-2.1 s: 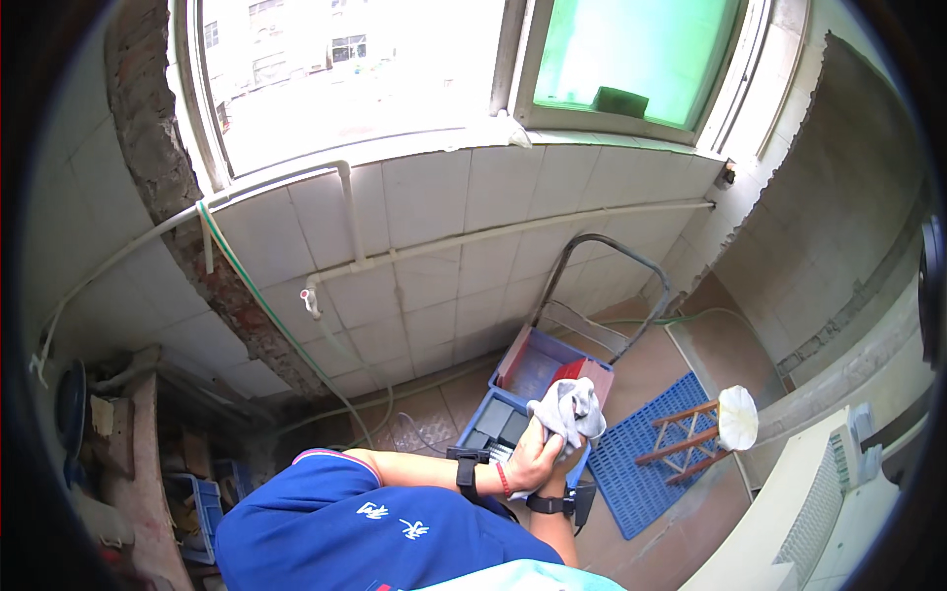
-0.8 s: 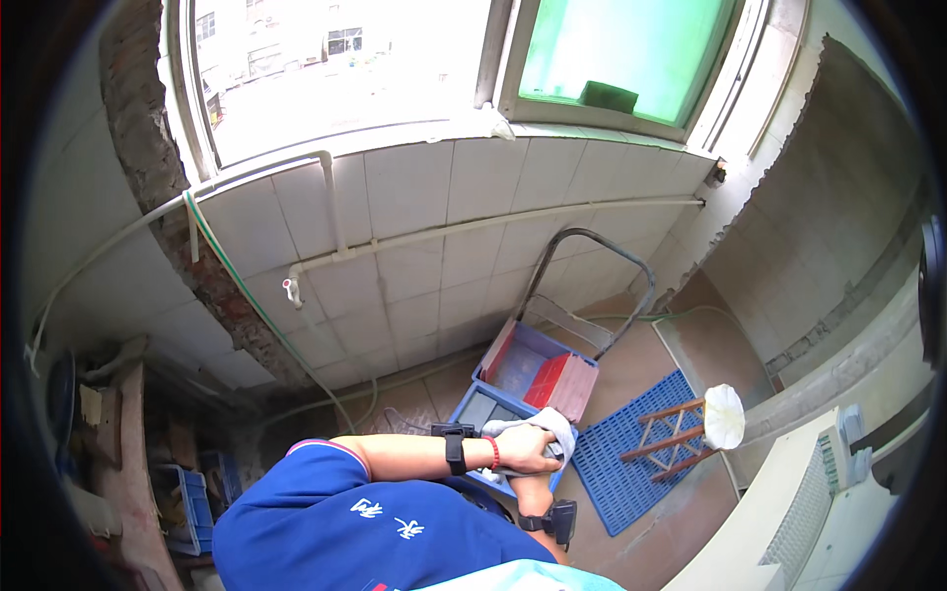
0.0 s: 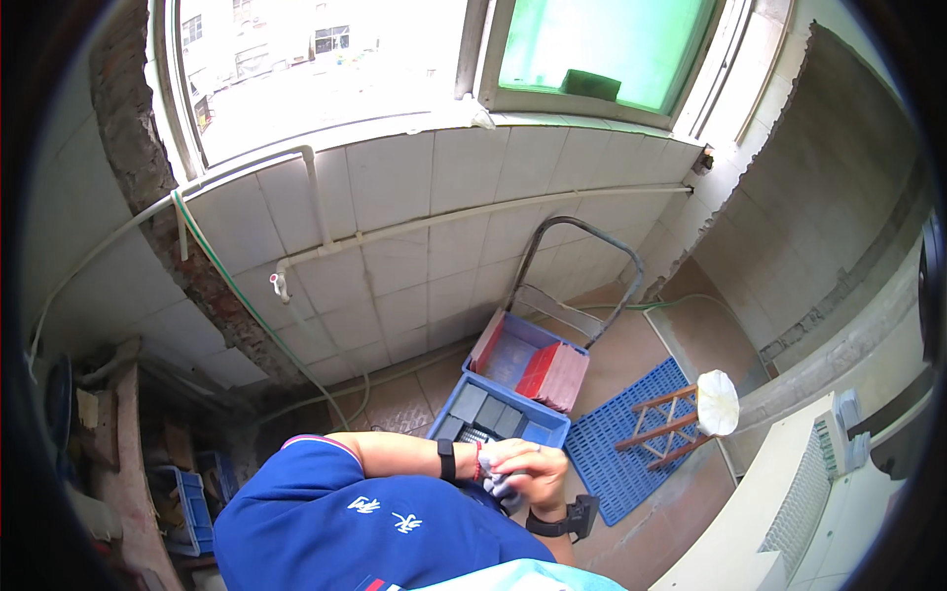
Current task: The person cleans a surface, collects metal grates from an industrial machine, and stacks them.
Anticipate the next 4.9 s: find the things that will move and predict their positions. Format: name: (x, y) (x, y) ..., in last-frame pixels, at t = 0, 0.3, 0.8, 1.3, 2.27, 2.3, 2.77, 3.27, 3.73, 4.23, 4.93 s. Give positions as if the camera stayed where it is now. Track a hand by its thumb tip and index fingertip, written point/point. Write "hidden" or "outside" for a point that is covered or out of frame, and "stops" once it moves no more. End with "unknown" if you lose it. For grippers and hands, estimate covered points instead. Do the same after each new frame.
grey cloth rag: (499, 477) (529, 436) (572, 433) (556, 417) (410, 106) (411, 108) (443, 125) hidden hidden hidden hidden
left hand: (505, 447)/(513, 457) (548, 419)/(562, 424) (567, 458)/(558, 444) (570, 419)/(576, 407) (427, 114)/(407, 98) (428, 110)/(405, 92) (455, 145)/(428, 114) (567, 315)/(565, 286) outside outside unknown
right hand: (507, 482)/(504, 473) (561, 478)/(543, 475) (582, 440)/(572, 425) (584, 410)/(567, 404) (543, 416)/(552, 410) (545, 422)/(554, 417) (519, 446)/(523, 446) (545, 541)/(544, 542) outside outside outside

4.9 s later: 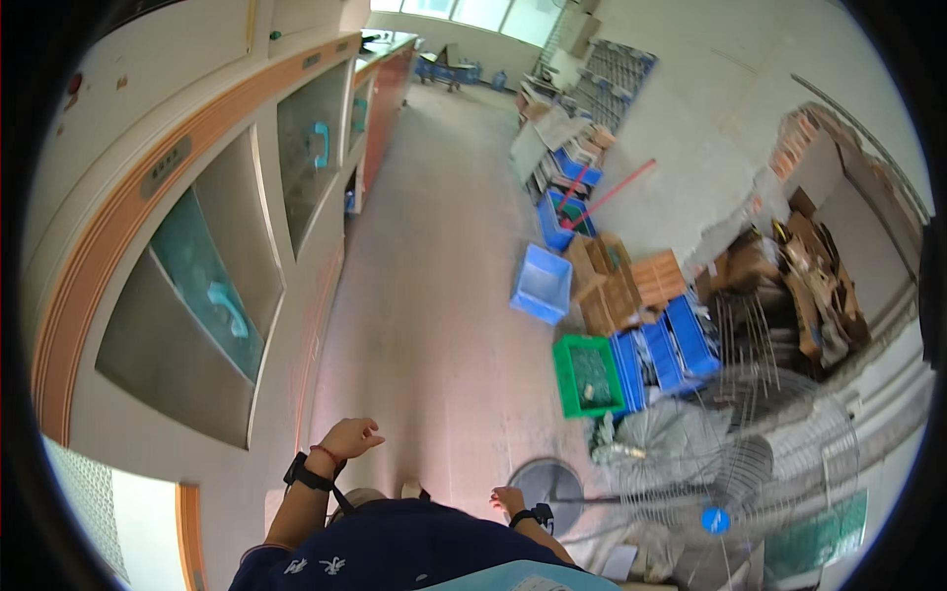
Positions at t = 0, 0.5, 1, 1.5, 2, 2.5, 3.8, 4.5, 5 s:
left hand: (383, 445)/(375, 435) (356, 334)/(346, 330) (415, 216)/(410, 215) (426, 167)/(419, 169) (432, 133)/(427, 134) (441, 103)/(436, 105) (445, 75)/(449, 74) (454, 64)/(453, 65) (455, 58)/(454, 60)
right hand: (494, 496)/(494, 499) (473, 369)/(473, 373) (475, 354)/(478, 360) (484, 241)/(485, 242) (472, 187)/(472, 188) unknown

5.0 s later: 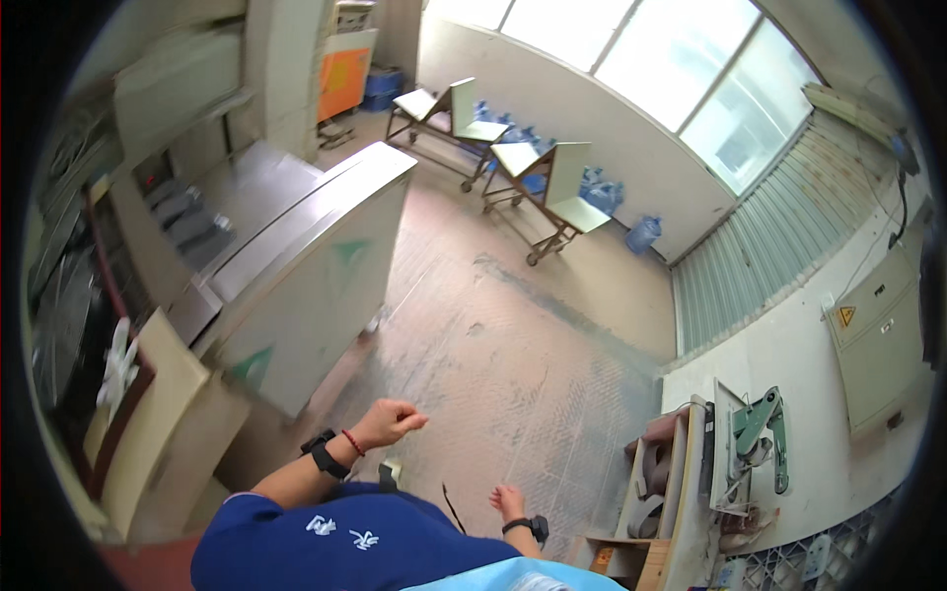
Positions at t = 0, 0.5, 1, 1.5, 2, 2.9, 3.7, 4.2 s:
wheeled rack cart with white panels: (550, 189) (550, 189) (550, 189) (550, 189) (555, 184) (545, 196) (514, 194) (486, 195)
left hand: (425, 431)/(420, 434) (502, 332)/(496, 331) (507, 247)/(503, 250) (498, 176)/(496, 178) (490, 154)/(489, 157) (507, 152)/(504, 153) (486, 154)/(482, 156) (445, 158)/(442, 160)
right hand: (498, 495)/(496, 497) (508, 494)/(505, 500) (562, 309)/(560, 312) (549, 220)/(547, 222) (562, 165)/(566, 174) (566, 178)/(570, 177) (550, 178)/(550, 175) (519, 187)/(524, 183)

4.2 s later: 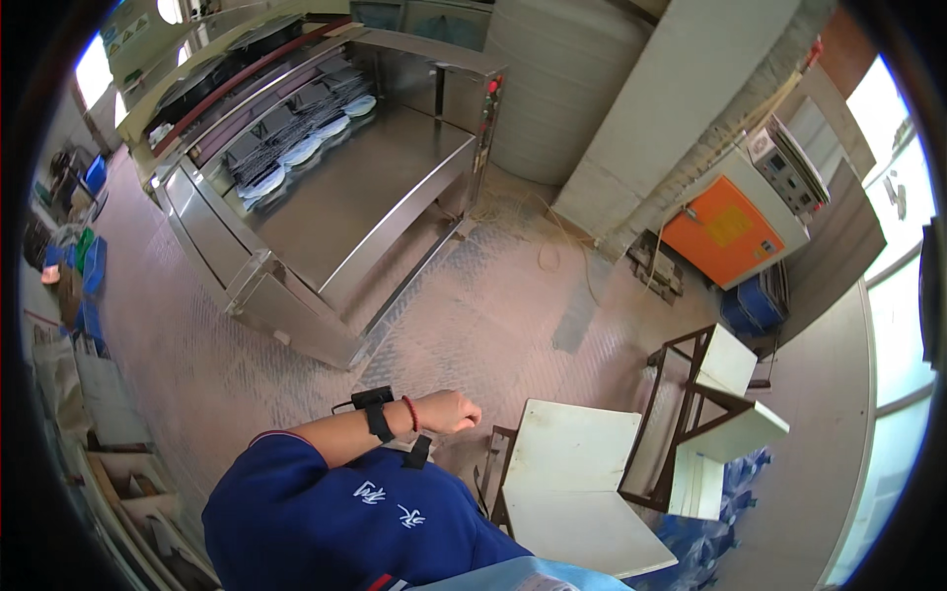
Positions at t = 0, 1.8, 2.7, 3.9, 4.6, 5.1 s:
wheeled rack cart with white panels: (580, 502) (589, 234) hidden hidden hidden hidden
left hand: (463, 428)/(465, 424) (400, 123)/(397, 126) (306, 210)/(310, 192) (326, 187)/(330, 191) (329, 198)/(334, 191) (330, 189)/(330, 189)
right hand: (557, 556)/(574, 561) (633, 198)/(641, 196) (372, 77)/(371, 78) (390, 102)/(392, 102) (385, 112)/(385, 111) (384, 117)/(384, 116)

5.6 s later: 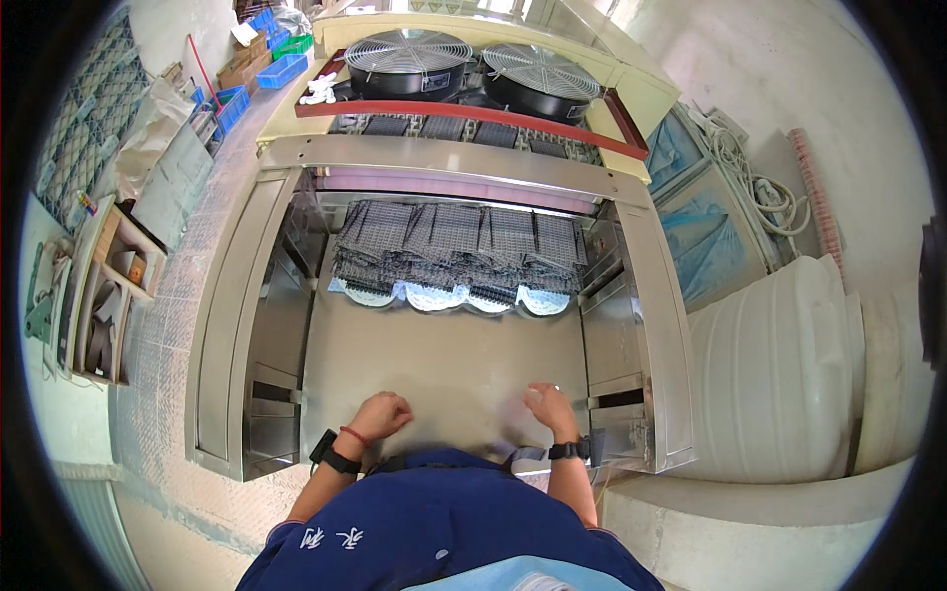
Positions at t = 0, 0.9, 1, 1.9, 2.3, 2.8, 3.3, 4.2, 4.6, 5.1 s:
right hand: (526, 404)/(535, 391) (513, 436)/(534, 397) stops

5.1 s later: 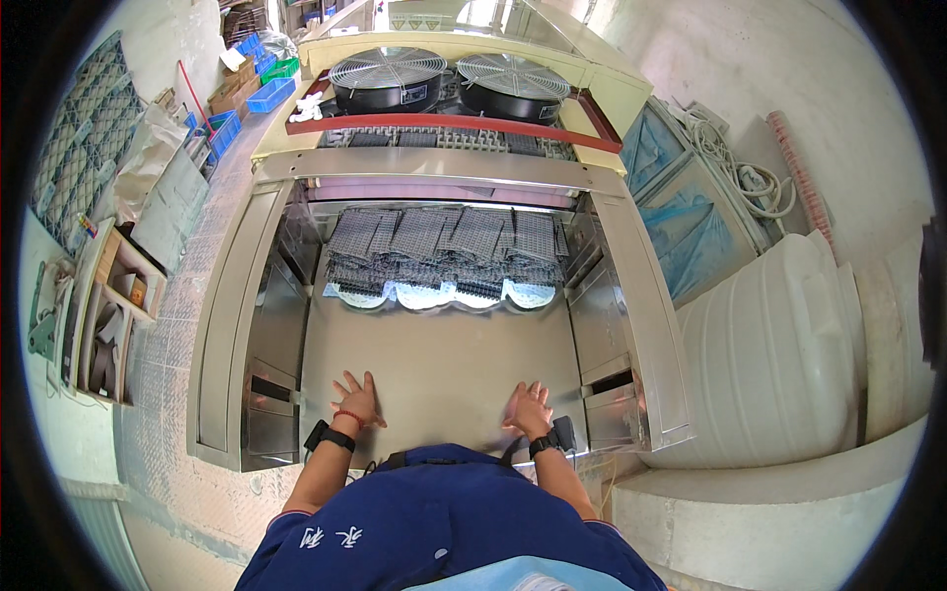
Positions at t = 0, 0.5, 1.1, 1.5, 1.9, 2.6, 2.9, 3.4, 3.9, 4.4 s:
right hand: (507, 430)/(526, 391) (508, 431)/(526, 391) (509, 430)/(527, 391) (508, 431)/(527, 390) (532, 395)/(543, 380) (555, 249)/(582, 253) (554, 250)/(575, 261) (568, 253)/(565, 271) (579, 268)/(565, 284) (570, 260)/(555, 269)

